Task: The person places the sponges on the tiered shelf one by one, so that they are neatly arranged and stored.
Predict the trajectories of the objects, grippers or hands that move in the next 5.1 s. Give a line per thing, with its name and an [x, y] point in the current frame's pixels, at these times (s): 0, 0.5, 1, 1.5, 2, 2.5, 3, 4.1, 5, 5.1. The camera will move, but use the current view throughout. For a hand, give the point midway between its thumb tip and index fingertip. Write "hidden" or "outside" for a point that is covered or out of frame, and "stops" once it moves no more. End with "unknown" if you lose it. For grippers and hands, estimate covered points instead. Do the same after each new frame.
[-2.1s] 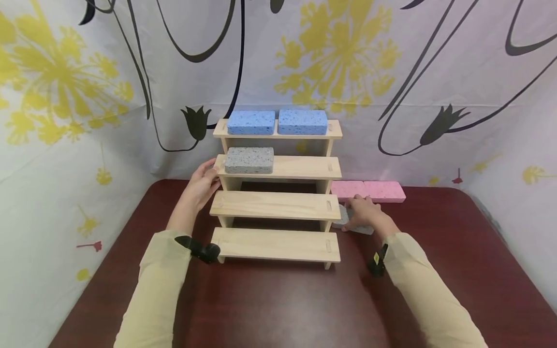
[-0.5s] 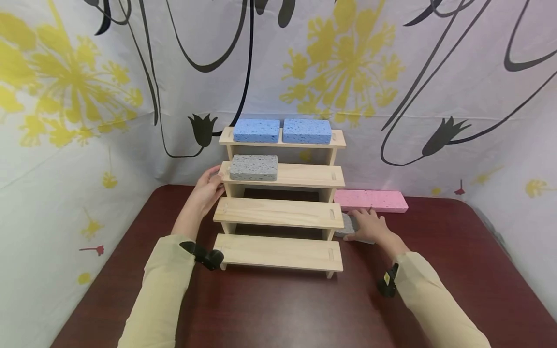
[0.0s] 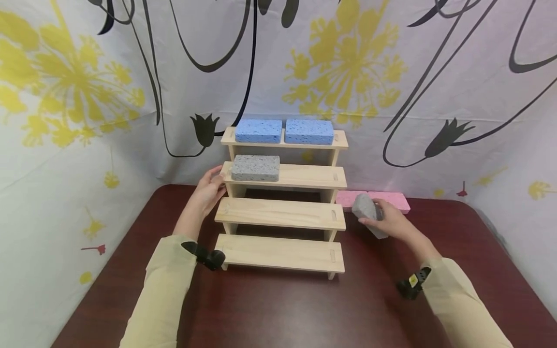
gray speckled sponge: [369, 215] [375, 199] [370, 180] [364, 167] [350, 154] [333, 150] [313, 152] [305, 168] stops
right hand: [371, 210] [380, 193] [376, 177] [369, 166] [360, 154] [340, 150] [318, 153] [300, 169] [304, 169] [307, 170]

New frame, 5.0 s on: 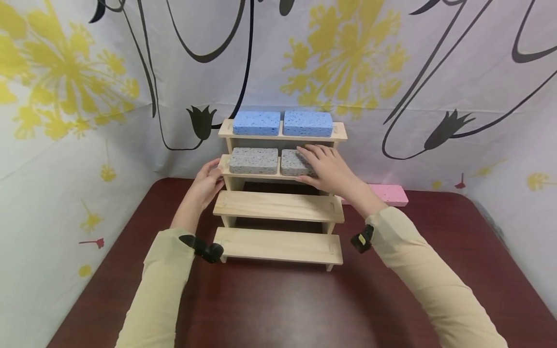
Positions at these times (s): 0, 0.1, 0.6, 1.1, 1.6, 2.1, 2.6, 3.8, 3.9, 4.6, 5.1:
pink sponge: [386, 194] [386, 194] [386, 194] [386, 194] [386, 194] [386, 199] [390, 208] [396, 224] [396, 224] [395, 221] [390, 217]
right hand: [303, 163] [306, 164] [340, 169] [365, 177] [380, 196] [383, 202] [388, 205] [398, 213] [400, 213] [396, 210] [384, 203]

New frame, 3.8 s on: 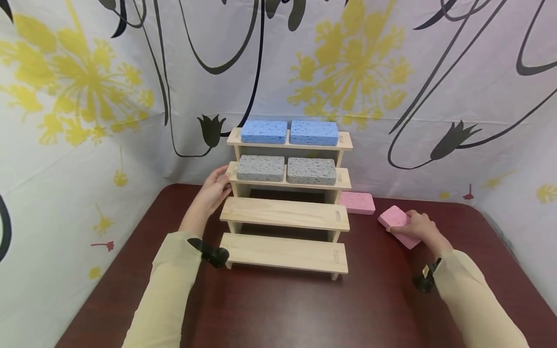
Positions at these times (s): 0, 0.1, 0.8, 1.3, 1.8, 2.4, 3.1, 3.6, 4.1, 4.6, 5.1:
pink sponge: [399, 226] [400, 226] [398, 221] [386, 212] [376, 206] [355, 198] [315, 196] [283, 202] [263, 203] [256, 206] [257, 206]
right hand: [405, 223] [407, 223] [403, 219] [390, 211] [381, 205] [361, 200] [318, 197] [284, 202] [261, 205] [256, 208] [257, 210]

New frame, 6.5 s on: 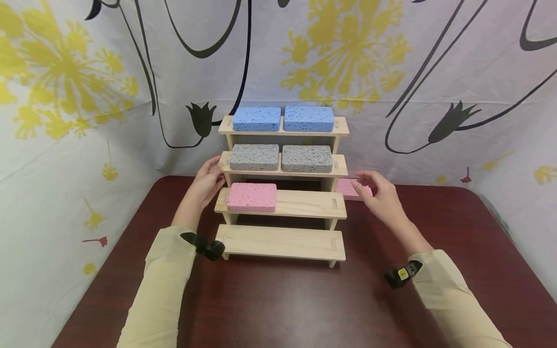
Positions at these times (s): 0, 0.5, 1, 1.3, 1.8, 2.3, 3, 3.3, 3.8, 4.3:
pink sponge: [351, 189] [350, 188] [347, 189] [351, 194] [358, 202] [364, 203] [367, 199] [367, 197] [350, 203] [316, 200]
right hand: [360, 179] [355, 184] [350, 192] [353, 195] [359, 197] [365, 197] [369, 194] [367, 192] [347, 200] [309, 203]

